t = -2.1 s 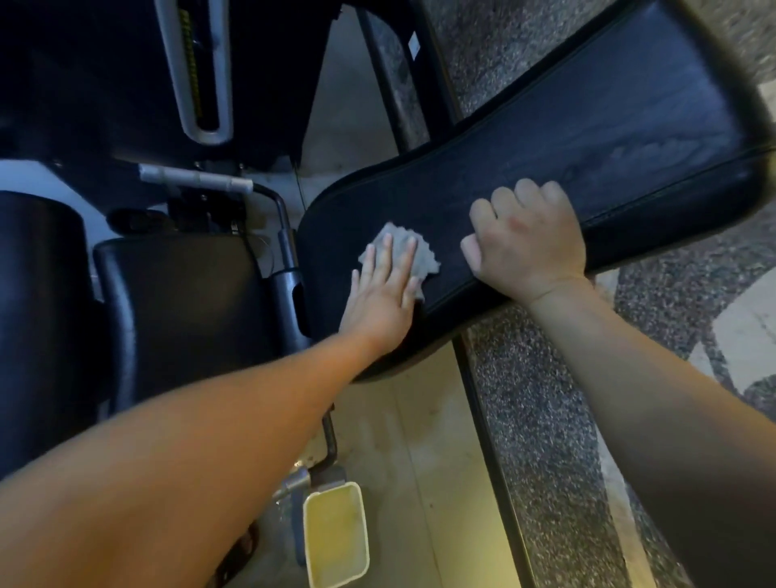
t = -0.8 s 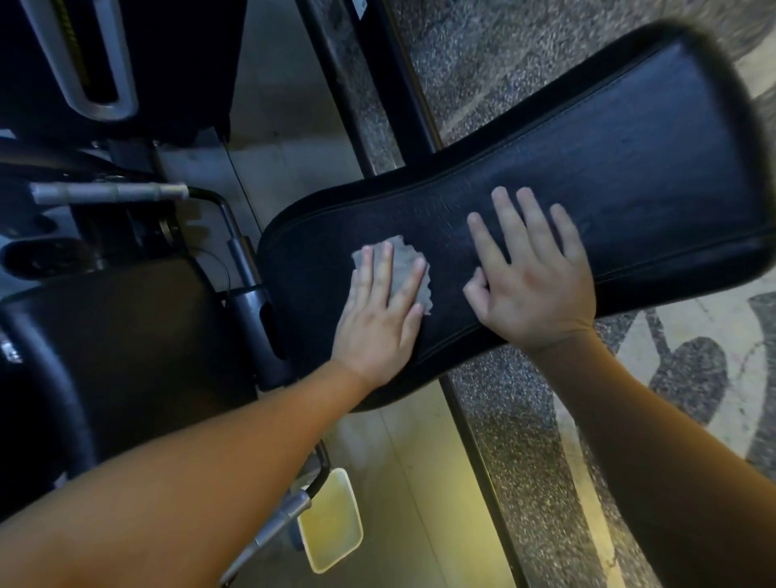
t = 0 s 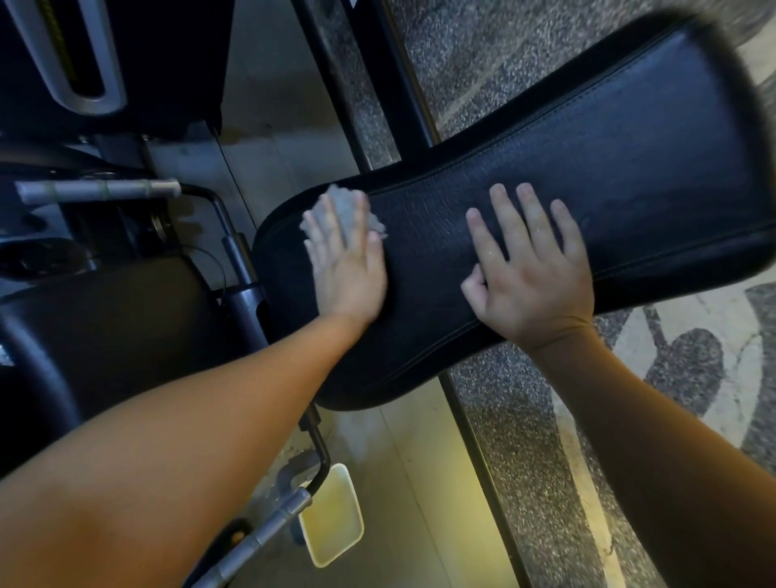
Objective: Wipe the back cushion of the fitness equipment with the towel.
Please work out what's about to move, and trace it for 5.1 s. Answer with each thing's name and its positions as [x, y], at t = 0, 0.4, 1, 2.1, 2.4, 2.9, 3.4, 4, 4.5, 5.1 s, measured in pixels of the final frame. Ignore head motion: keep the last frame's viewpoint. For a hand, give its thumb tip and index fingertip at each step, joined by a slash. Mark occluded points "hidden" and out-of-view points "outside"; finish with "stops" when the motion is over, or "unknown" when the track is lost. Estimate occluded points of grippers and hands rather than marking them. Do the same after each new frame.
small grey and purple towel: [342, 215] [282, 247] [308, 287] [351, 355] [351, 371] [341, 319] [340, 277] [332, 240] [307, 224] [321, 266]
left hand: [370, 232]/[355, 192] [300, 251]/[281, 227] [328, 300]/[308, 269] [376, 378]/[357, 337] [381, 400]/[345, 345] [350, 313]/[343, 299] [334, 278]/[306, 250] [358, 258]/[349, 234] [331, 250]/[311, 211] [351, 298]/[332, 255]
right hand: [488, 256]/[485, 208] [489, 257]/[485, 209] [487, 258]/[485, 210] [486, 267]/[489, 213] [444, 288]/[444, 238] [447, 284]/[450, 236] [446, 280]/[449, 236] [445, 281]/[448, 238] [445, 279]/[447, 239] [428, 292]/[436, 239]

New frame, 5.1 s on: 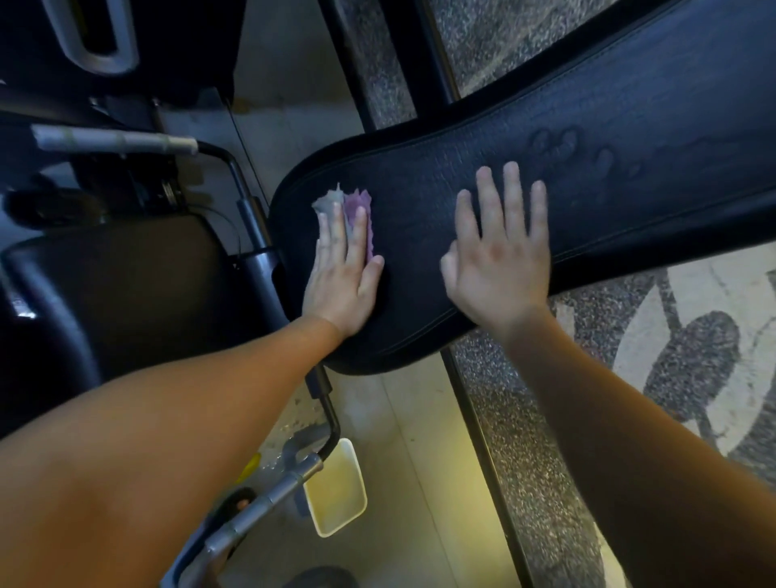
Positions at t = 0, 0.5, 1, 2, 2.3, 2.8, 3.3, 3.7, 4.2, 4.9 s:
small grey and purple towel: [347, 218] [350, 162] [271, 205] [362, 131] [318, 174] [265, 226] [352, 190] [323, 209] [364, 231] [341, 229]
left hand: [377, 253]/[358, 208] [362, 199]/[352, 156] [296, 211]/[268, 192] [348, 137]/[366, 120] [285, 163]/[308, 167] [263, 214]/[266, 225] [359, 230]/[357, 185] [321, 232]/[311, 189] [365, 258]/[359, 218] [360, 258]/[344, 221]
right hand: [460, 244]/[471, 188] [406, 263]/[411, 209] [405, 262]/[410, 209] [408, 262]/[407, 213] [405, 262]/[404, 215] stops

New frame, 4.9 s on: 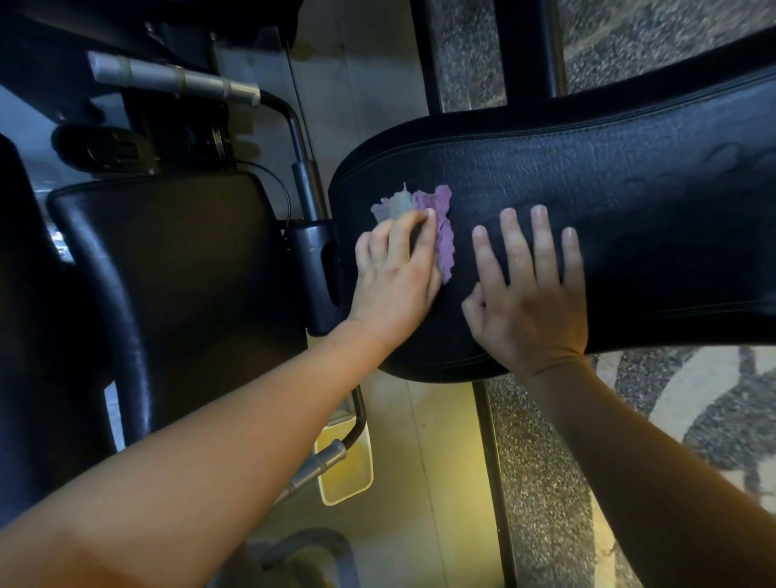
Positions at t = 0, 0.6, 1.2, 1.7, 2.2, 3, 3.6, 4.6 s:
small grey and purple towel: [418, 222] [443, 199] [340, 226] [342, 227] [359, 325] [414, 349] [358, 220] [440, 298]
left hand: [434, 259]/[423, 214] [448, 233]/[452, 185] [345, 231]/[330, 210] [347, 220]/[338, 216] [366, 327]/[350, 314] [432, 368]/[408, 326] [373, 224]/[343, 199] [448, 329]/[450, 279]
right hand: [492, 276]/[495, 223] [492, 277]/[495, 223] [490, 276]/[491, 225] [487, 279]/[489, 227] [486, 281]/[487, 231] [515, 305]/[527, 241] [522, 296]/[526, 239] [524, 289]/[528, 237]

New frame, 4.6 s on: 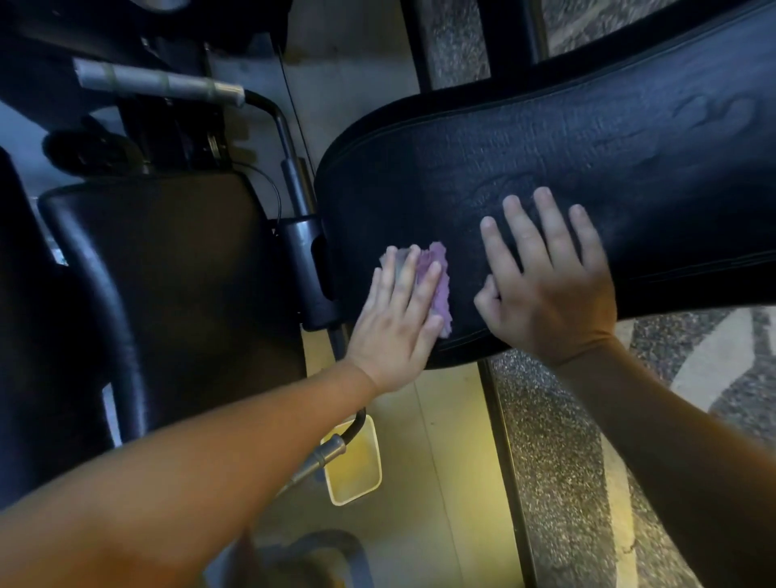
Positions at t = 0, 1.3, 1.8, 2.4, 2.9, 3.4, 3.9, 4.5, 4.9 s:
small grey and purple towel: [422, 281] [448, 243] [417, 339] [447, 315] [584, 236] [553, 157] [556, 216] [641, 175] outside
left hand: [432, 313]/[430, 262] [458, 276]/[459, 224] [437, 368]/[414, 321] [465, 351]/[448, 292] [592, 282]/[588, 211] [577, 190]/[550, 119] [560, 259]/[561, 188] [635, 227]/[656, 148] outside
right hand: [502, 265]/[503, 211] [499, 275]/[505, 254] [492, 349]/[492, 325] [518, 374]/[517, 391] [734, 310]/[668, 325] [676, 290]/[674, 320] [669, 290]/[676, 334] [677, 293]/[705, 333] [674, 295]/[705, 333]

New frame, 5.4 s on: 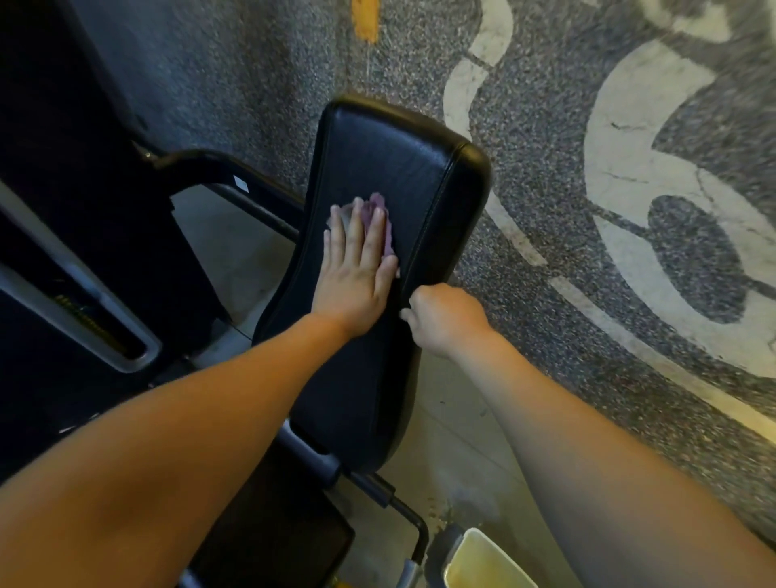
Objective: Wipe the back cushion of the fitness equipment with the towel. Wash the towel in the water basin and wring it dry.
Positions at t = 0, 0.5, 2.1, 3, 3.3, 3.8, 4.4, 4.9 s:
small grey and purple towel: [367, 227] [394, 234] [412, 294] outside [748, 522] [629, 547] outside [491, 586]
left hand: [388, 254]/[371, 209] [402, 270]/[402, 219] [414, 322]/[410, 299] [770, 546]/[755, 547] [695, 478]/[685, 482] [579, 509]/[584, 490] [499, 574]/[506, 567] [477, 572]/[470, 569]
right hand: [402, 307]/[418, 314] [407, 311]/[418, 320] [466, 369]/[464, 382] outside outside outside/[694, 563] outside outside

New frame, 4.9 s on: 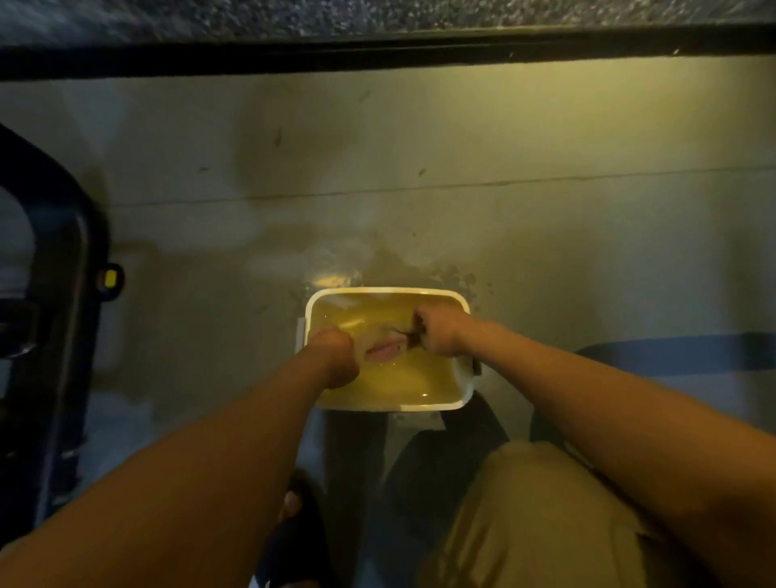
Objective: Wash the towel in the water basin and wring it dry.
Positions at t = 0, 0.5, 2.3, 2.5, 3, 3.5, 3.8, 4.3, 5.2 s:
small grey and purple towel: [386, 346] [382, 349] [362, 344] [376, 349] [366, 344] [390, 340] [390, 345] [390, 341] [387, 325]
left hand: [353, 346]/[347, 348] [366, 352]/[365, 360] [368, 345]/[373, 348] [381, 341]/[387, 347] [371, 336]/[372, 347] [395, 364]/[384, 331] [382, 337]/[381, 338] [377, 357]/[384, 320] [384, 335]/[380, 327]
right hand: [421, 343]/[417, 333] [389, 346]/[400, 346] [363, 341]/[357, 364] [380, 338]/[378, 354] [369, 339]/[369, 365] [392, 337]/[393, 346] [412, 318]/[400, 336] [393, 330]/[388, 333] [389, 349]/[394, 343]

